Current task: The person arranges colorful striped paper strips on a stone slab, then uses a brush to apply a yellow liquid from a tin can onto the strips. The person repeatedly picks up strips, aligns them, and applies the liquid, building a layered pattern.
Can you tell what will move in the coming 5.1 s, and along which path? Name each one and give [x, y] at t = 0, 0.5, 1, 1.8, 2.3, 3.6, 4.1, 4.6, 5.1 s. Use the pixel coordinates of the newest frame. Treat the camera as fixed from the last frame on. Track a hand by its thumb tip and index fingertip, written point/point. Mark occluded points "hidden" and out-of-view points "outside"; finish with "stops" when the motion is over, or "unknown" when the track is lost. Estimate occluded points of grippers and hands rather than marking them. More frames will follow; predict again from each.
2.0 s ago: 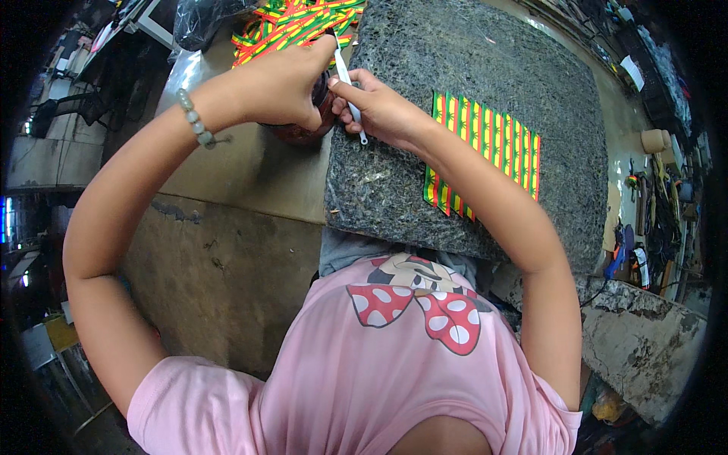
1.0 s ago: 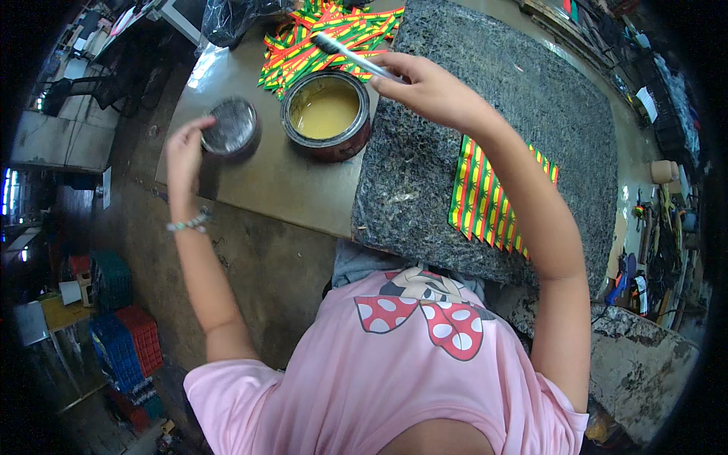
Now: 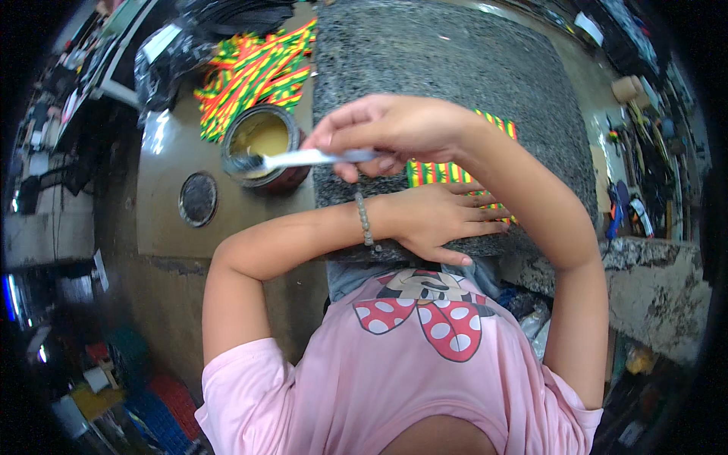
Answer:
white toothbrush with dark bristles: [309, 157] [455, 183] [457, 136] [464, 180] [472, 175] [390, 124] [473, 163] [473, 175] [498, 156]
left hand: [465, 265]/[503, 224] [457, 274]/[492, 227] [460, 274]/[495, 226] [455, 271]/[491, 226] [459, 274]/[495, 224] [446, 272]/[483, 225] [454, 272]/[494, 224] stops
right hand: [324, 141]/[307, 155] [478, 190]/[469, 176] [481, 153]/[465, 134] [491, 200]/[474, 178] [497, 177]/[483, 167] [429, 114]/[388, 127] [496, 170]/[492, 160] [494, 180]/[490, 169] [518, 167]/[509, 150]

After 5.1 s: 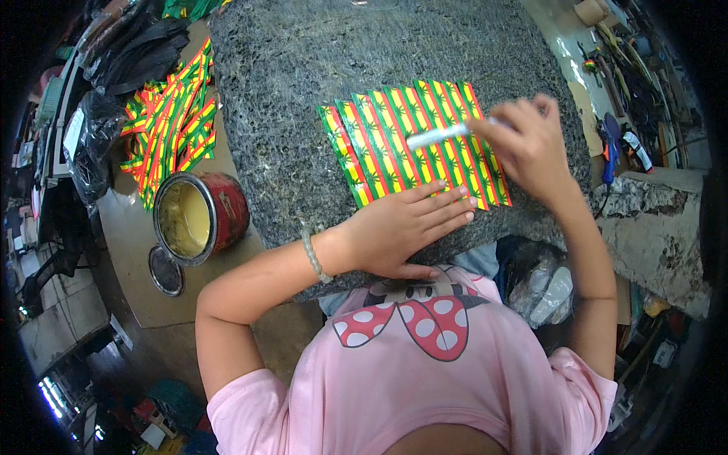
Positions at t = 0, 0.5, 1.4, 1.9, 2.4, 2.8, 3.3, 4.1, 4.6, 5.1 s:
white toothbrush with dark bristles: [458, 130] [425, 72] [191, 224] [206, 229] [468, 151] [453, 85] [465, 74] [480, 127] [192, 181] [208, 229]
left hand: [436, 275]/[471, 212] [435, 275]/[470, 211] [446, 278]/[481, 209] [423, 270]/[449, 210] [457, 277]/[487, 203] [456, 279]/[484, 203] [455, 276]/[484, 204] [455, 277]/[488, 205] [465, 270]/[498, 196] [457, 273]/[491, 202]
right hand: [487, 136]/[471, 120] [447, 77]/[439, 68] [226, 214]/[217, 209] [259, 234]/[230, 218] [495, 154]/[489, 141] [483, 97]/[471, 86] [498, 91]/[485, 74] [500, 130]/[492, 123] [217, 148]/[207, 149] [213, 225]/[222, 228]

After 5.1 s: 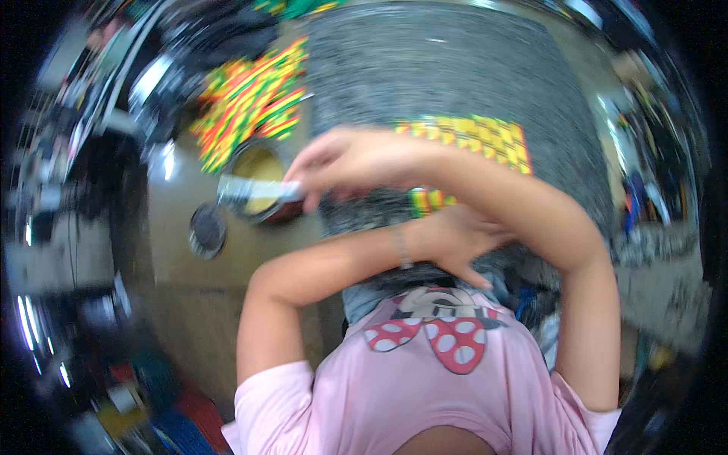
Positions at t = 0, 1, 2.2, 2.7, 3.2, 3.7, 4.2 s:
white toothbrush with dark bristles: [279, 190] [522, 106] [529, 103] [460, 51] [276, 155] [290, 217] [473, 184]
right hand: [288, 185]/[290, 194] [533, 116]/[530, 107] [541, 110]/[540, 104] [484, 70]/[477, 60] [310, 148]/[294, 144] [285, 222]/[296, 215] [488, 193]/[484, 175]

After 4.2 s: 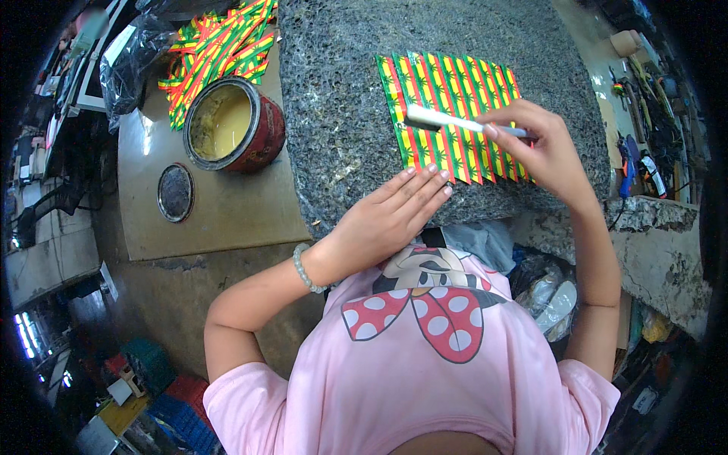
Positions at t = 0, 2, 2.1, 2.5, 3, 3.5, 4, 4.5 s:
white toothbrush with dark bristles: [468, 125] [478, 149] [473, 135] [486, 196] [313, 123] [421, 213] [485, 125] [492, 198]
red tin can of yellow glue: [233, 126] [233, 126] [233, 126] [230, 133] [284, 132] [297, 109] [209, 156] [209, 158]
left hand: [416, 225]/[442, 186] [252, 160]/[155, 160] [255, 157]/[157, 155] [272, 151]/[190, 136] [335, 166]/[207, 135] [345, 148]/[234, 111] [231, 152]/[175, 160] [230, 156]/[178, 161]
right hand: [485, 134]/[479, 116] [496, 169]/[486, 157] [496, 154]/[486, 140] [506, 191]/[494, 180] [367, 128]/[340, 107] [482, 186]/[446, 195] [506, 130]/[504, 120] [513, 194]/[507, 183]

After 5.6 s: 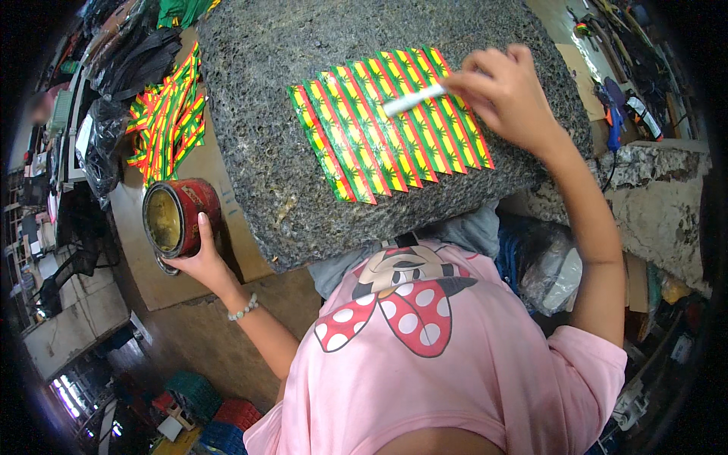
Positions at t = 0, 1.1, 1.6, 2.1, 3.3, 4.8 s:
white toothbrush with dark bristles: [435, 91] [315, 177] [370, 215] [461, 106] [503, 174] [510, 119]
red tin can of yellow glue: [181, 217] [295, 172] [255, 158] [190, 226] [192, 216] [212, 199]
left hand: [199, 214]/[163, 226] [343, 207]/[222, 166] [310, 183]/[206, 160] [205, 220]/[172, 228] [211, 212]/[164, 225] [235, 200]/[182, 206]
right hand: [462, 99]/[454, 88] [369, 169]/[350, 150] [433, 203]/[400, 202] [477, 105]/[479, 98] [514, 156]/[512, 153] [527, 120]/[524, 113]

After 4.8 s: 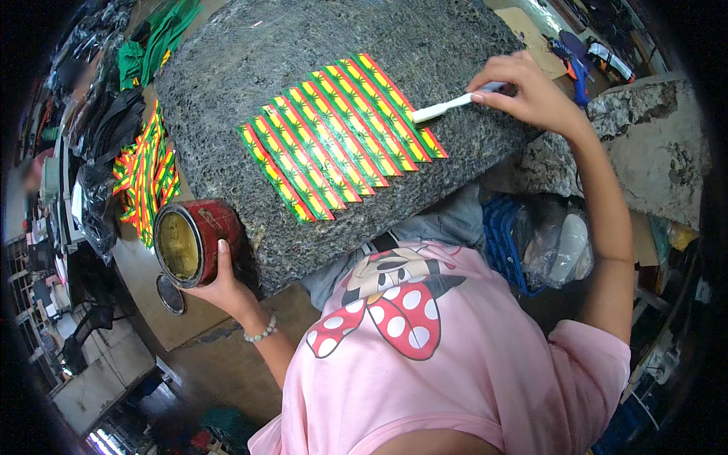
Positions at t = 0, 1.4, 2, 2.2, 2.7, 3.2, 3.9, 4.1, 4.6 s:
white toothbrush with dark bristles: [458, 101] [446, 161] [407, 136] [370, 108] [365, 142] [396, 193] [501, 84] [480, 80] [139, 224]
red tin can of yellow glue: [197, 241] [196, 244] [170, 272] stops
round metal can lid: [171, 295] [171, 295] [166, 302] [165, 304] [162, 308] [151, 347] [155, 272] [158, 271] [150, 281]
left hand: [217, 238]/[174, 252] [211, 246]/[166, 264] [156, 316]/[141, 321] [158, 303]/[150, 297] [170, 301]/[145, 300] [149, 369]/[136, 333] [179, 257]/[144, 250] [173, 256]/[142, 249] [128, 320]/[113, 308]
right hand: [475, 97]/[473, 91] [468, 150]/[459, 140] [436, 130]/[432, 121] [403, 106]/[396, 96] [391, 130]/[395, 118] [426, 188]/[423, 177] [512, 105]/[505, 98] [492, 98]/[486, 91] [191, 201]/[168, 197]

